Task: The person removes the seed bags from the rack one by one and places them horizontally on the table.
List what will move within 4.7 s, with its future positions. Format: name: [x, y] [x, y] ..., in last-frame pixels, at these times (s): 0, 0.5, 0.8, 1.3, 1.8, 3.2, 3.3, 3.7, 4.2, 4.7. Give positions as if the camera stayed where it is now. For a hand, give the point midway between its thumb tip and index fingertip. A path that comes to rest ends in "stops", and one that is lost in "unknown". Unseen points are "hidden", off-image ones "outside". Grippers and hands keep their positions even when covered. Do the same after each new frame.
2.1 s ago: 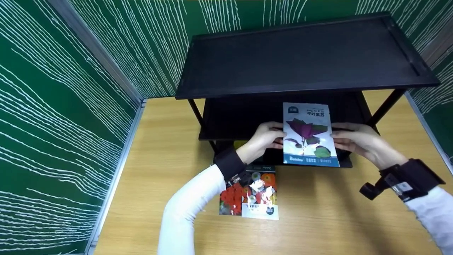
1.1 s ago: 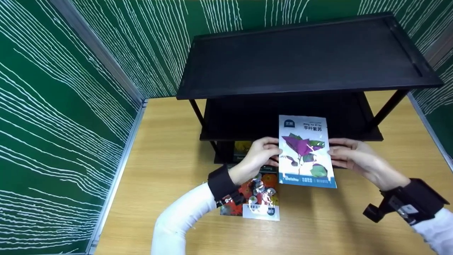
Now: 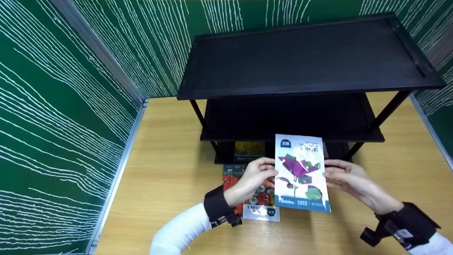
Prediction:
seed bag with purple leaves: [301, 172] [298, 179] [295, 181] [289, 181] [286, 183] [280, 192] stops
left hand: [287, 166] [284, 173] [283, 175] [279, 176] [276, 178] [272, 188] stops
right hand: [332, 167] [329, 174] [326, 176] [318, 177] [313, 179] [309, 187] stops

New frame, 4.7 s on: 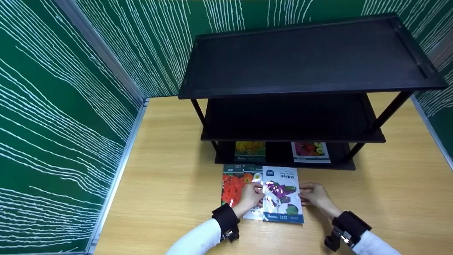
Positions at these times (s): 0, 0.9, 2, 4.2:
left hand: [273, 190] [266, 181] [255, 156] [243, 138]
right hand: [309, 189] [307, 185] [291, 162] [277, 148]

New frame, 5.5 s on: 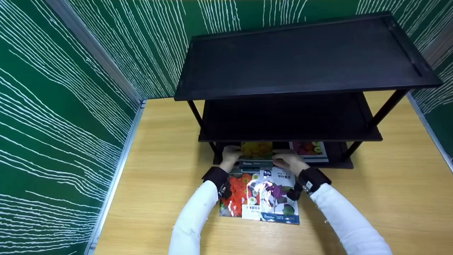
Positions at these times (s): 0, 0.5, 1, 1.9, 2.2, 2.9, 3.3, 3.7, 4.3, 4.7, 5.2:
seed bag with yellow flower: [256, 148] [263, 150] [270, 153] [281, 162] [285, 165] [291, 172] [296, 178] [299, 184] [300, 190] [300, 194] [301, 196]
left hand: [251, 150] [257, 153] [263, 157] [273, 165] [277, 168] [284, 174] [286, 182] [289, 187] [291, 194] [292, 197] [291, 200]
right hand: [284, 153] [291, 158] [298, 161] [308, 171] [311, 175] [319, 182] [323, 189] [326, 196] [327, 202] [328, 205] [328, 207]

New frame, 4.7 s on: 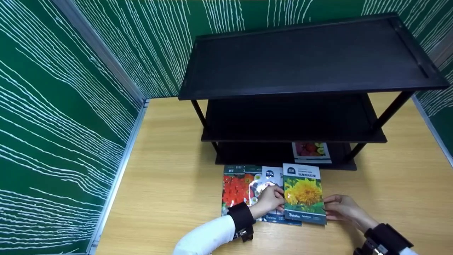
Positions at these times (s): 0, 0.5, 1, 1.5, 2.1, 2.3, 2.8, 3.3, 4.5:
left hand: [295, 197] [295, 199] [294, 201] [294, 198] [297, 182] [297, 177] [298, 165] [299, 157] [303, 147]
right hand: [330, 204] [331, 206] [332, 207] [333, 205] [334, 189] [336, 184] [338, 171] [337, 159] [338, 145]

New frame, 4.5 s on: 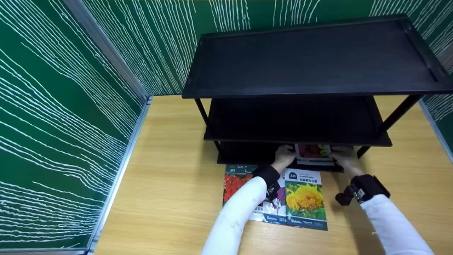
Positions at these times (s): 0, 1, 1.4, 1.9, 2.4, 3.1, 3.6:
white-bordered seed bag with multicolored flowers: [314, 149] [312, 149] [312, 150] [312, 152] [312, 156] [316, 162] [318, 168]
left hand: [304, 149] [303, 151] [302, 154] [303, 159] [303, 162] [307, 170] [308, 178]
right hand: [340, 148] [343, 150] [339, 153] [340, 158] [340, 162] [343, 171] [344, 178]

